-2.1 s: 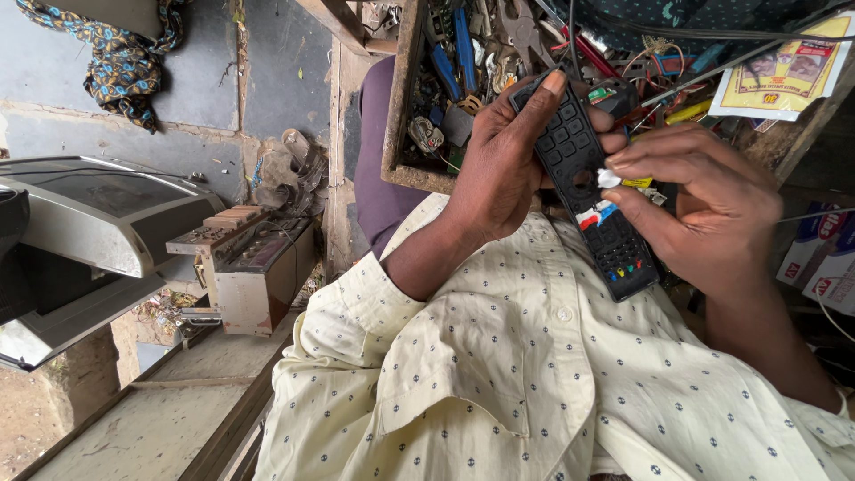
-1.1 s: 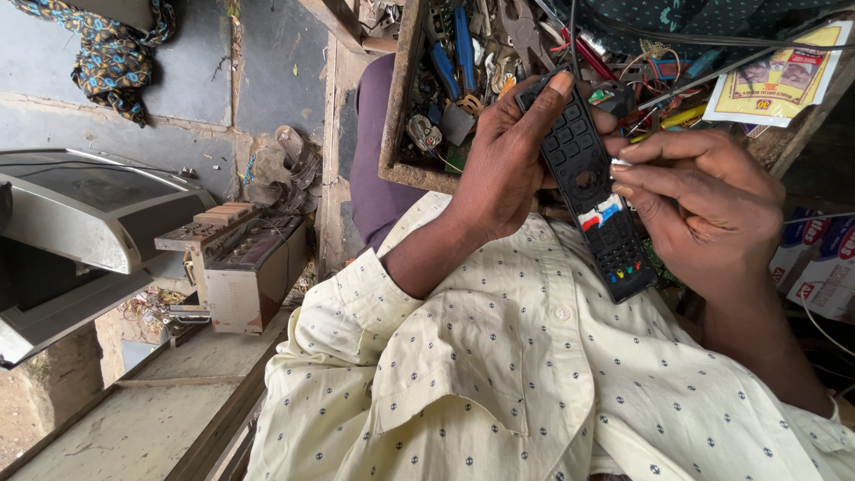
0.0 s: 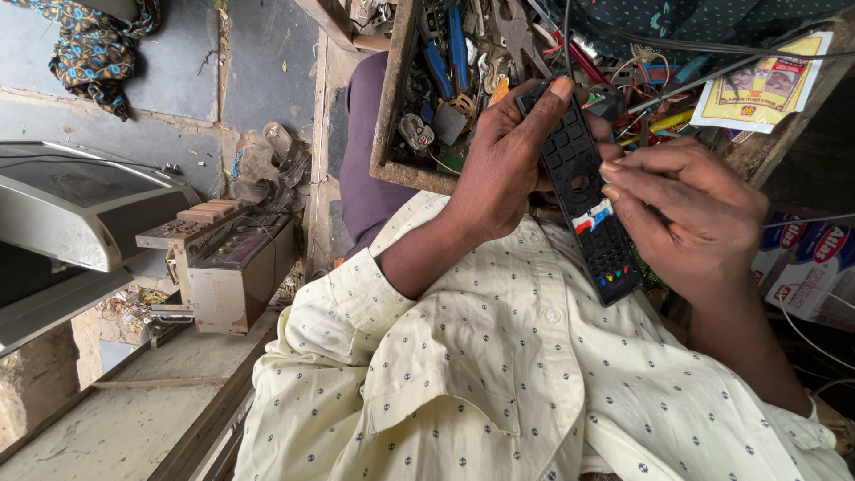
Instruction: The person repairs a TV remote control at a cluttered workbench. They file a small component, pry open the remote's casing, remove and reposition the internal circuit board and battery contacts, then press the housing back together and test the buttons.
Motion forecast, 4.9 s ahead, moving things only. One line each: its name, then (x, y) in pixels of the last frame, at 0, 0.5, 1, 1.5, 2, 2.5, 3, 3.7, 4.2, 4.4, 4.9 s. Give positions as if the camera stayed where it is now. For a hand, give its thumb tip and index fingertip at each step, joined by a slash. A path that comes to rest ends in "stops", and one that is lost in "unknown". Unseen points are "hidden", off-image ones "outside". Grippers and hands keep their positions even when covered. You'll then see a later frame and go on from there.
black remote front casing with keypad: (581, 192) (580, 193) (577, 190) (578, 191) (579, 194) (581, 194) (575, 194) (547, 194) (510, 182) (512, 180) (522, 166)
left hand: (558, 87)/(583, 100) (559, 89)/(583, 101) (557, 86)/(582, 99) (554, 85)/(581, 95) (553, 92)/(579, 103) (580, 120)/(590, 104) (575, 138)/(582, 113) (518, 127)/(529, 117) (477, 116)/(490, 111) (481, 114)/(492, 110) (493, 98)/(505, 89)
right hand: (607, 180)/(612, 168) (603, 192)/(594, 181) (600, 199)/(578, 184) (605, 197)/(613, 174) (606, 197)/(594, 183) (610, 207)/(616, 183) (590, 211)/(599, 198) outside outside outside outside

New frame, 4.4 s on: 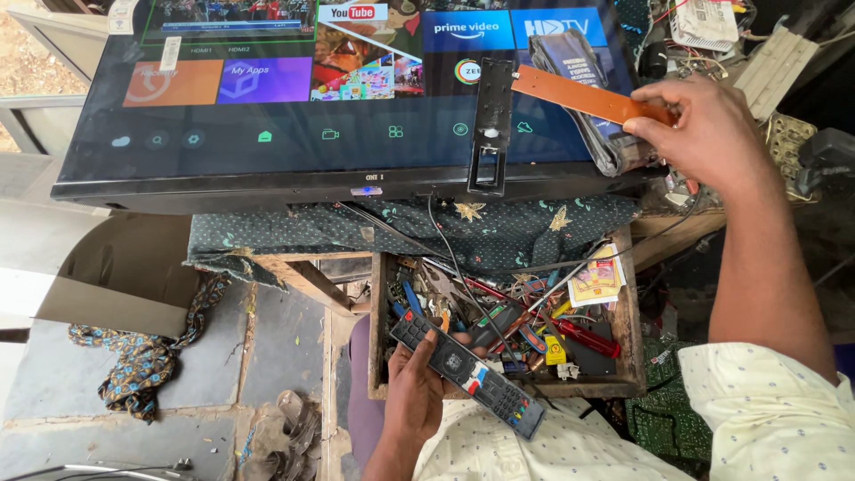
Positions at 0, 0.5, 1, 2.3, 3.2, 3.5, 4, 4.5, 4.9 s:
black remote front casing with keypad: (466, 373) (470, 362) (487, 345) (494, 351) (482, 354) (483, 355) (471, 352) stops
orange and green circuit board: (592, 99) (593, 185) (520, 323) (490, 331) (474, 333) (474, 334) (458, 328) stops
left hand: (431, 334)/(439, 330) (435, 323)/(443, 316) (454, 309)/(465, 299) (445, 325)/(459, 298) (447, 319)/(459, 297) (459, 321)/(465, 301) (440, 313)/(448, 292) stops
right hand: (634, 125)/(640, 101) (647, 222)/(643, 209) (568, 350)/(547, 326) (526, 368)/(525, 328) (516, 384)/(511, 336) (514, 388)/(508, 338) (550, 358)/(542, 344) (539, 385)/(529, 368) (535, 383)/(526, 375)

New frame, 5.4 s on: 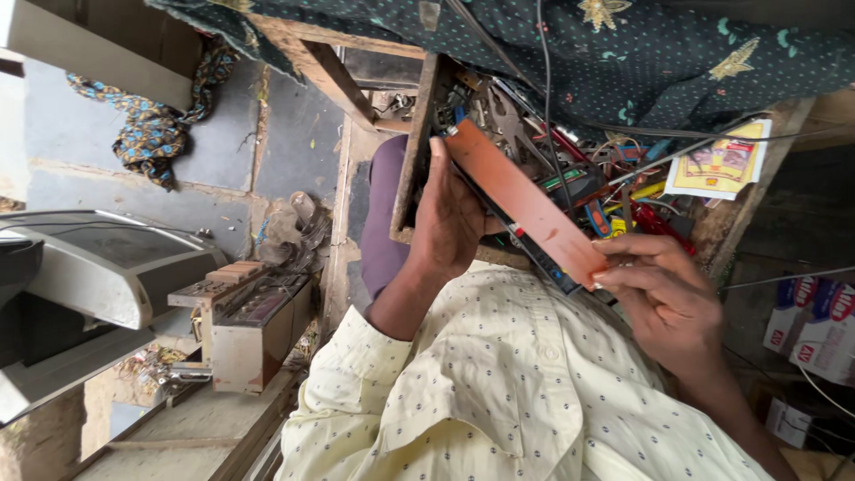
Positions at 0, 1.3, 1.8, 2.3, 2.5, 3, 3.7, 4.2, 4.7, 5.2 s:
black remote front casing with keypad: (514, 230) outside outside outside stops
orange and green circuit board: (528, 204) (720, 151) (731, 145) outside outside (718, 138) (705, 190) (759, 213) (756, 208) (754, 200)
black remote back cover: hidden outside outside outside outside outside (660, 108) (666, 149) (691, 139) (689, 138)
left hand: (435, 144)/(500, 135) outside unknown
right hand: (605, 276)/(604, 271) (747, 274)/(752, 267) (753, 272)/(758, 270) (841, 282)/(828, 273) (828, 270)/(812, 270) (694, 281)/(720, 256) (634, 304)/(640, 243) (640, 276)/(671, 236) (640, 266)/(670, 229) (637, 266)/(667, 229)

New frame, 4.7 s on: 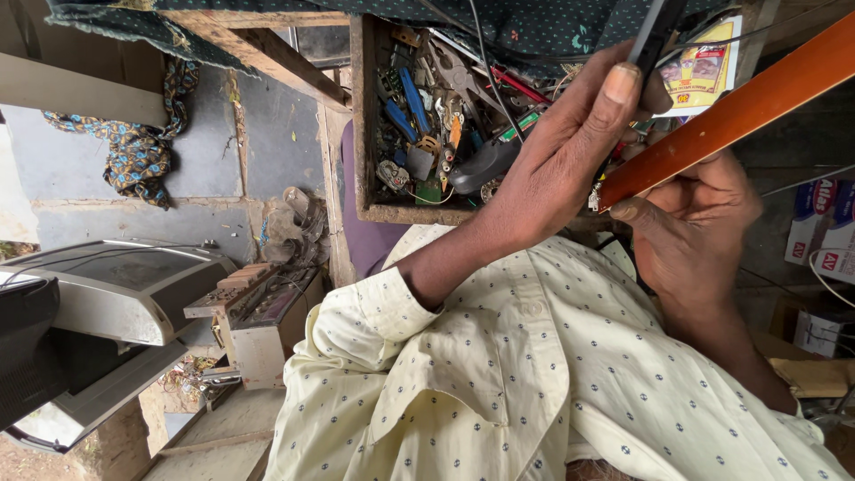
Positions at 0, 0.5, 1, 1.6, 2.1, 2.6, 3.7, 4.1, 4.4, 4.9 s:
black remote front casing with keypad: outside outside outside outside outside outside outside outside outside (492, 151)
orange and green circuit board: (741, 114) (737, 104) (716, 90) (660, 48) (632, 74) (595, 102) (392, 158) (344, 179) (311, 141) (353, 97)
black remote back cover: (652, 47) (650, 46) (648, 47) (647, 33) (615, 66) (575, 89) (366, 165) (306, 175) (280, 150) (326, 105)
left hand: (613, 91)/(647, 60) (618, 93)/(638, 55) (621, 97)/(639, 57) (601, 106)/(612, 67) (618, 123)/(648, 102) (594, 126)/(633, 87) (388, 148)/(408, 131) (357, 170)/(359, 154) (345, 127)/(348, 115) (427, 113)/(395, 102)
right hand: (622, 202)/(650, 155) (618, 202)/(646, 156) (606, 194)/(635, 148) (575, 201)/(616, 132) (562, 209)/(612, 143) (556, 212)/(612, 154) outside outside outside (509, 219)/(520, 147)

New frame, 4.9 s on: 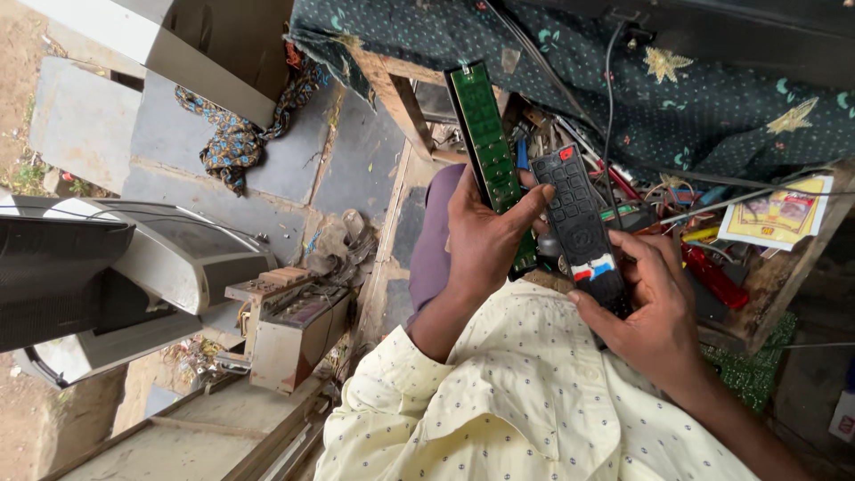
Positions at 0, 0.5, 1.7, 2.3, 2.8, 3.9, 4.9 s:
black remote front casing with keypad: (584, 232) (577, 255) (594, 239) (592, 238) (586, 239) (583, 241) (566, 238)
orange and green circuit board: (492, 160) (491, 164) (527, 205) (548, 220) (552, 227) (558, 232) hidden
black remote back cover: (472, 160) (474, 167) (507, 203) (530, 218) (536, 225) (545, 230) (555, 237)
left hand: (547, 188)/(522, 173) (541, 192)/(521, 180) (497, 194)/(547, 206) (523, 209)/(561, 218) (528, 214)/(563, 220) (545, 230)/(563, 209) (560, 238)/(566, 211)
right hand: (584, 293)/(611, 236) (590, 271)/(579, 231) (622, 247)/(586, 233) (611, 254)/(585, 235) (601, 254)/(576, 233) (593, 256)/(578, 229) (568, 260)/(568, 224)

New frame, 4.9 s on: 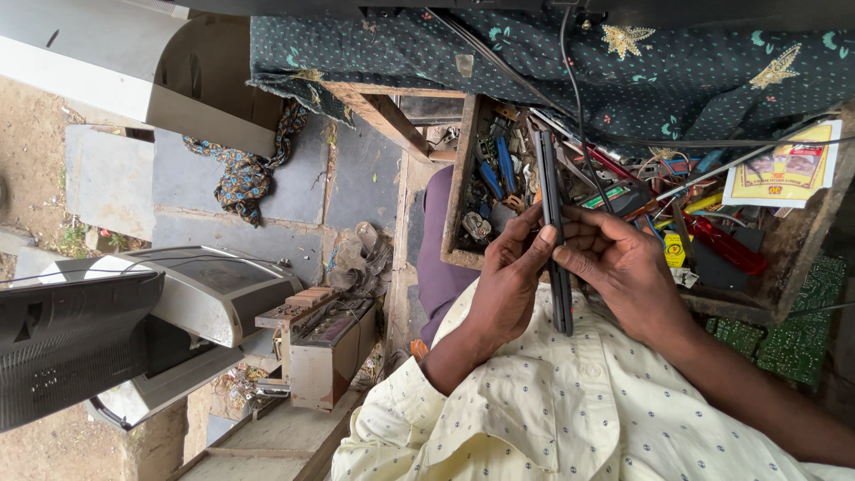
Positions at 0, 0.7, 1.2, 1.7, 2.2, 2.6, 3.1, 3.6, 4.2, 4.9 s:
black remote front casing with keypad: (557, 231) (577, 214) (570, 235) (581, 246) (585, 255) (595, 265) (600, 275) (592, 304) (610, 271) (584, 226)
black remote back cover: (546, 231) (563, 211) (552, 228) (568, 238) (572, 244) (581, 252) (595, 261) (591, 293) (606, 260) (562, 217)
left hand: (549, 233)/(555, 203) (573, 247)/(570, 196) (554, 256)/(567, 219) (561, 274)/(576, 234) (560, 281)/(578, 248) (559, 288)/(579, 256) (574, 294)/(582, 249) (577, 319)/(587, 278) (582, 292)/(593, 252) (573, 244)/(567, 186)
right hand: (563, 254)/(558, 215) (558, 268)/(589, 222) (578, 261)/(627, 197) (608, 230)/(610, 185) (615, 243)/(608, 212) (628, 255)/(608, 225) (621, 273)/(606, 242) (603, 319)/(600, 276) (627, 275)/(640, 226) (564, 289)/(606, 209)

